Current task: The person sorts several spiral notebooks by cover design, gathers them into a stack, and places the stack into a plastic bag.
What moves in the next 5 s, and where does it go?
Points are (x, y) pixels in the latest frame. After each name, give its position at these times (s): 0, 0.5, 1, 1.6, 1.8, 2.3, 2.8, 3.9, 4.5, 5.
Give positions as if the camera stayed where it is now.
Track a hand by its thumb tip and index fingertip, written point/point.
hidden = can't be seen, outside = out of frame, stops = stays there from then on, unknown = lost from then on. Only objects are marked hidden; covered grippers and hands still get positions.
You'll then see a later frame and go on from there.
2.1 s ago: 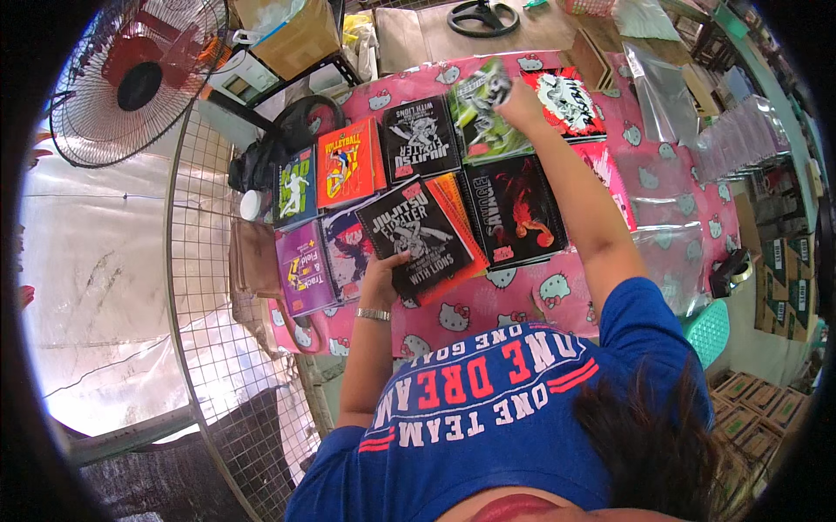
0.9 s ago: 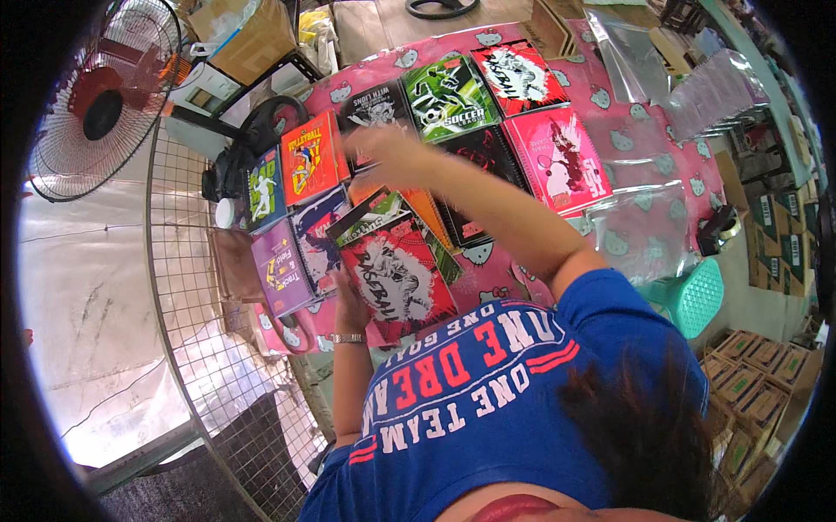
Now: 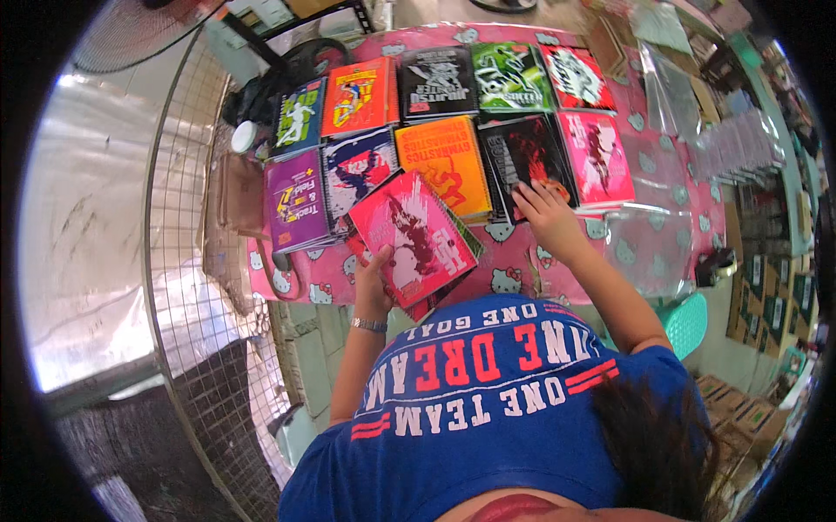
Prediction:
stack of spiral notebooks: (414, 245) (392, 262) (395, 263) (395, 279) (378, 314) (380, 305) (367, 293) (371, 296) (367, 286) (354, 276)
pink tennis notebook: (411, 238) (430, 264) (435, 247) (436, 259) (408, 294) hidden hidden hidden hidden hidden
black basketball notebook: (525, 159) (373, 255) (382, 265) hidden hidden hidden hidden hidden hidden hidden
orange gymnastics notebook: (444, 167) (444, 167) (379, 173) (382, 284) (368, 317) (353, 278) hidden hidden hidden hidden
white and navy karate notebook: (359, 170) (359, 170) (359, 170) (362, 169) (313, 219) (395, 309) (376, 276) (382, 293) hidden hidden
purple track and field notebook: (297, 200) (297, 200) (297, 200) (297, 200) (297, 200) (297, 200) (297, 200) (283, 212) (370, 285) (354, 276)
left hand: (383, 245)/(384, 236) (325, 273)/(358, 245) (377, 294)/(379, 276) (395, 308)/(386, 289) (379, 341)/(372, 325) (375, 308)/(370, 302) (369, 310)/(347, 283) (337, 286)/(334, 282) (376, 289)/(361, 265) (295, 207)/(294, 209)
right hand: (533, 215)/(520, 193) (418, 153)/(406, 129) (439, 111)/(459, 83) (374, 146)/(389, 112) (326, 221)/(302, 213) (401, 286)/(404, 257) (404, 301)/(387, 261) (301, 248)/(290, 236) (390, 293)/(407, 263) (358, 103)/(371, 104)

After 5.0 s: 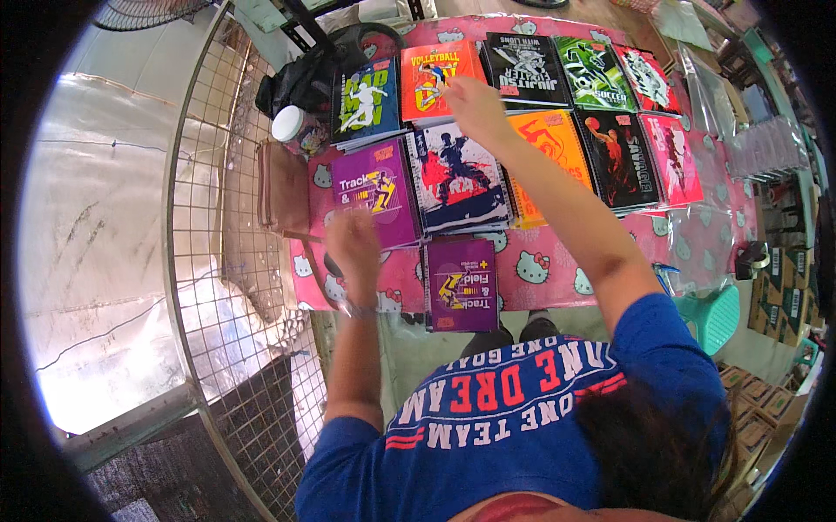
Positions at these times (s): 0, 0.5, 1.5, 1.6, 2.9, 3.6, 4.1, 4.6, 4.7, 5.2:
stack of spiral notebooks: (461, 284) (461, 284) (457, 293) (458, 294) (443, 294) (438, 299) (466, 300) stops
blue and green badminton notebook: (364, 100) (316, 109) hidden hidden hidden hidden hidden hidden hidden hidden
orange-red volleyball notebook: (438, 78) (414, 87) (459, 296) (460, 297) hidden hidden hidden hidden hidden hidden
black jiujitsu notebook: (525, 69) (525, 69) (525, 69) (525, 69) (449, 295) hidden hidden hidden hidden hidden
green soccer notebook: (594, 73) (594, 73) (594, 73) (594, 73) (578, 63) (449, 295) (524, 297) hidden hidden hidden
red baseball notebook: (647, 80) (647, 80) (647, 80) (647, 80) (647, 80) (647, 80) (647, 80) (629, 72) (623, 70) hidden
pink tennis notebook: (671, 159) (671, 159) (671, 159) (671, 159) (671, 159) (671, 159) (670, 140) (741, 79) (706, 52) (660, 71)
left hand: (367, 210)/(364, 213) (290, 119)/(281, 117) (442, 305)/(415, 281) (448, 307)/(422, 280) (431, 302)/(415, 281) (416, 289)/(393, 269) (587, 100)/(576, 102) (611, 82)/(573, 46) (610, 69)/(577, 46) (617, 61)/(597, 34)
right hand: (442, 88)/(451, 90) (383, 98)/(401, 86) (487, 293)/(462, 287) (486, 292)/(460, 284) (537, 64)/(549, 59) (478, 249)/(471, 244) (631, 143)/(651, 128) (715, 99)/(720, 92) (696, 82)/(700, 73) (675, 82)/(676, 65)

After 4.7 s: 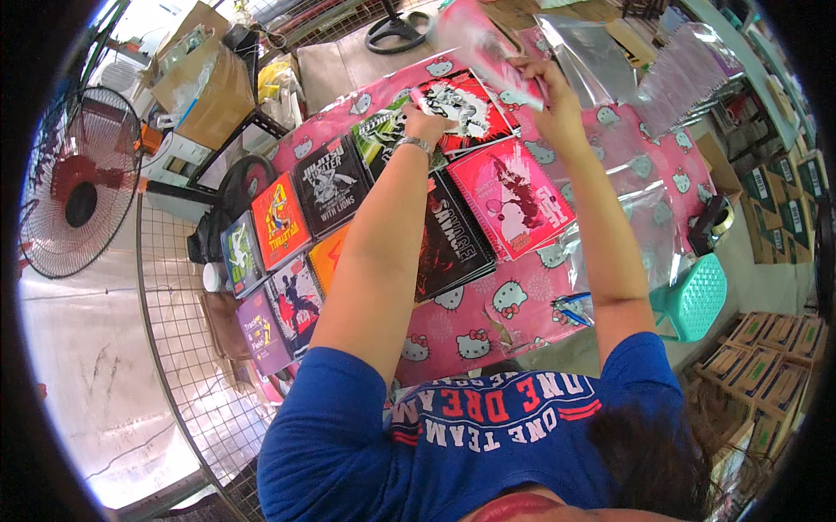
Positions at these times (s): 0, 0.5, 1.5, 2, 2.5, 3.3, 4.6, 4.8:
stack of spiral notebooks: (369, 383) (369, 383) (369, 383) (369, 383) (367, 389) (365, 398) (354, 384) (352, 379)
pink tennis notebook: (486, 52) (394, 153) (348, 386) (348, 386) hidden hidden hidden hidden
black basketball notebook: (451, 238) (451, 238) (321, 216) (374, 262) (349, 391) hidden hidden hidden
orange gymnastics notebook: (329, 258) (329, 258) (329, 258) (356, 317) (289, 378) hidden hidden hidden
white and navy karate notebook: (298, 300) (298, 300) (298, 300) (298, 300) (298, 300) (372, 394) hidden hidden
purple track and field notebook: (263, 329) (263, 329) (263, 329) (263, 329) (263, 329) (257, 332) (351, 386) (348, 381)
left hand: (454, 114)/(418, 104) (366, 160)/(351, 133) (320, 313)/(324, 306) (345, 249)/(350, 250) (327, 387)/(320, 368) (362, 383)/(329, 368) (341, 363)/(319, 349) (335, 362)/(313, 353)
right hand: (528, 89)/(528, 73) (498, 106)/(490, 83) (378, 235)/(353, 216) (415, 243)/(389, 251) (312, 306)/(296, 291) (274, 366)/(256, 355) (337, 356)/(330, 342) (265, 319)/(270, 312)

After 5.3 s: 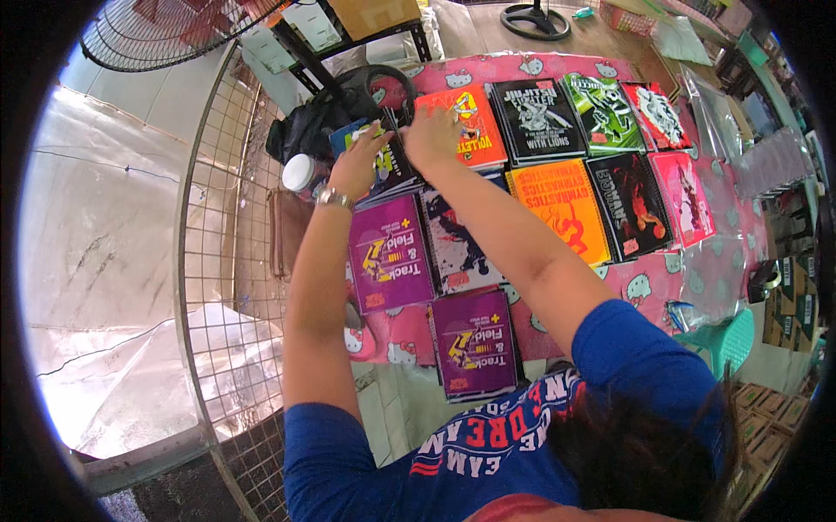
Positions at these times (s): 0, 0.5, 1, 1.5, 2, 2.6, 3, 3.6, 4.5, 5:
stack of spiral notebooks: (475, 343) (475, 343) (475, 343) (480, 343) (550, 338) (550, 338) (474, 354) (565, 342) (565, 342) (465, 344)
orange-red volleyball notebook: (464, 127) (461, 121) (481, 331) (482, 343) (556, 336) (556, 336) hidden hidden hidden hidden
black jiujitsu notebook: (538, 120) (538, 120) (538, 120) (538, 120) (539, 117) (446, 319) hidden hidden hidden hidden
green soccer notebook: (602, 114) (602, 114) (602, 114) (602, 114) (612, 115) (626, 104) (485, 362) (558, 344) (558, 344) hidden
red baseball notebook: (656, 116) (656, 116) (656, 116) (656, 116) (656, 116) (656, 116) (656, 116) (656, 116) (500, 36) hidden
pink tennis notebook: (683, 197) (683, 197) (683, 197) (683, 197) (683, 197) (683, 197) (683, 197) (683, 205) (715, 167) (476, 345)
left hand: (372, 164)/(394, 135) (358, 120)/(368, 107) (371, 329)/(363, 304) (452, 346)/(414, 328) (523, 124)/(489, 119) (428, 321)/(403, 286) (429, 361)/(413, 343) (566, 219)/(566, 195) (510, 106)/(505, 84) (424, 340)/(418, 328)
right hand: (425, 125)/(440, 111) (459, 111)/(487, 88) (479, 283)/(481, 261) (545, 232)/(553, 228) (579, 128)/(587, 122) (626, 102)/(637, 91) (507, 347)/(496, 326) (695, 170)/(704, 168) (713, 200)/(724, 182) (505, 349)/(494, 326)

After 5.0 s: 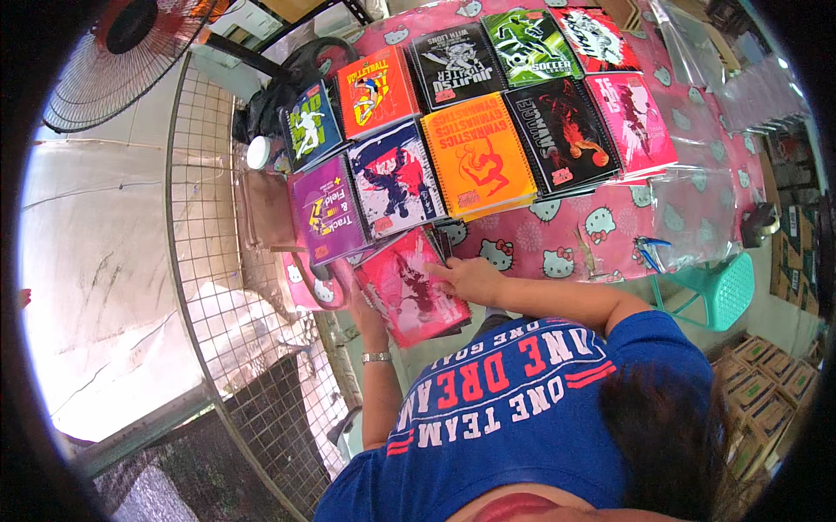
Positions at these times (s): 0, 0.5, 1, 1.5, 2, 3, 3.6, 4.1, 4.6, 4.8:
black basketball notebook: (562, 134) (556, 132) (609, 75) (424, 294) (419, 288) (419, 288) hidden hidden hidden hidden
orange gymnastics notebook: (478, 154) (474, 155) (474, 150) (377, 284) (377, 281) (376, 275) hidden hidden hidden hidden
white and navy karate notebook: (396, 179) (396, 179) (396, 179) (396, 179) (392, 181) (404, 197) (392, 253) (391, 253) (391, 253) hidden
purple track and field notebook: (328, 209) (328, 209) (328, 209) (328, 209) (328, 209) (304, 184) (423, 300) stops
blue and green badminton notebook: (310, 124) (310, 124) (310, 124) (310, 124) (310, 124) (310, 124) (310, 124) (310, 124) (283, 137) (308, 227)
orange-red volleyball notebook: (376, 90) (376, 90) (376, 90) (376, 90) (376, 90) (376, 90) (376, 90) (376, 90) (373, 85) (319, 82)
left hand: (374, 287)/(372, 278) (497, 181)/(519, 150) (502, 145)/(512, 128) (372, 285)/(367, 270) (393, 207)/(384, 172) (404, 159)/(418, 147) (387, 301)/(379, 289) (360, 262)/(331, 249) (277, 156)/(269, 155) (312, 265)/(291, 243)
right hand: (438, 288)/(426, 267) (566, 122)/(593, 105) (616, 90)/(636, 77) (435, 276)/(443, 235) (433, 203)/(447, 173) (307, 161)/(304, 138) (422, 261)/(425, 222) (404, 185)/(404, 159) (346, 114)/(354, 101) (370, 114)/(367, 97)

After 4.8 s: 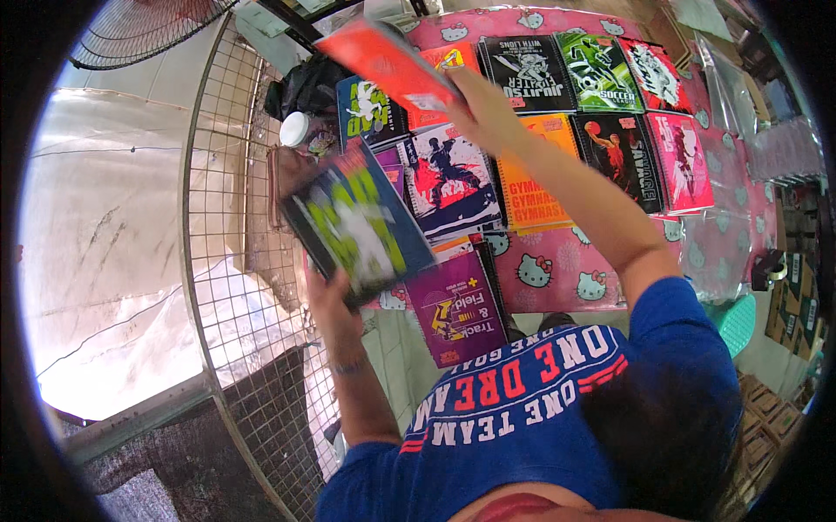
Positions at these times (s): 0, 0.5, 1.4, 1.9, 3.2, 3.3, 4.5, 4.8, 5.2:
stack of spiral notebooks: (458, 305) (452, 306) (471, 311) (455, 311) (465, 345) (465, 345) (465, 345) (452, 308) (426, 263)
orange-red volleyball notebook: (388, 65) (452, 311) (460, 325) (460, 325) hidden hidden hidden hidden hidden
black jiujitsu notebook: (525, 72) (525, 72) (505, 59) (459, 315) hidden hidden hidden hidden hidden
green soccer notebook: (598, 73) (598, 73) (593, 65) (534, 201) (485, 345) (485, 345) hidden hidden hidden
red baseball notebook: (654, 74) (654, 74) (654, 74) hidden (541, 245) (529, 273) hidden hidden hidden
pink tennis notebook: (681, 162) (681, 162) (681, 162) (681, 162) (684, 157) (684, 159) (466, 361) (466, 361) hidden
black basketball notebook: (618, 161) (618, 161) (618, 161) (618, 161) (618, 161) (618, 161) (459, 292) (450, 307) (423, 260)
orange gymnastics notebook: (538, 176) (538, 176) (538, 176) (538, 176) (538, 176) (538, 176) (537, 172) (517, 167) (451, 322)
left hand: (348, 265)/(325, 239) (438, 325)/(409, 300) (528, 73)/(513, 58) (415, 305)/(417, 290) (472, 261)/(428, 208) (452, 286)/(406, 229) (428, 315)/(402, 275) (440, 325)/(410, 298) (400, 328)/(389, 288)
right hand: (439, 110)/(437, 91) (478, 278)/(466, 277) (552, 94)/(566, 68) (536, 196)/(535, 173) (654, 160)/(658, 137) (655, 160)/(656, 136) (542, 219)/(526, 190) (569, 199)/(559, 180) (481, 220)/(443, 209)

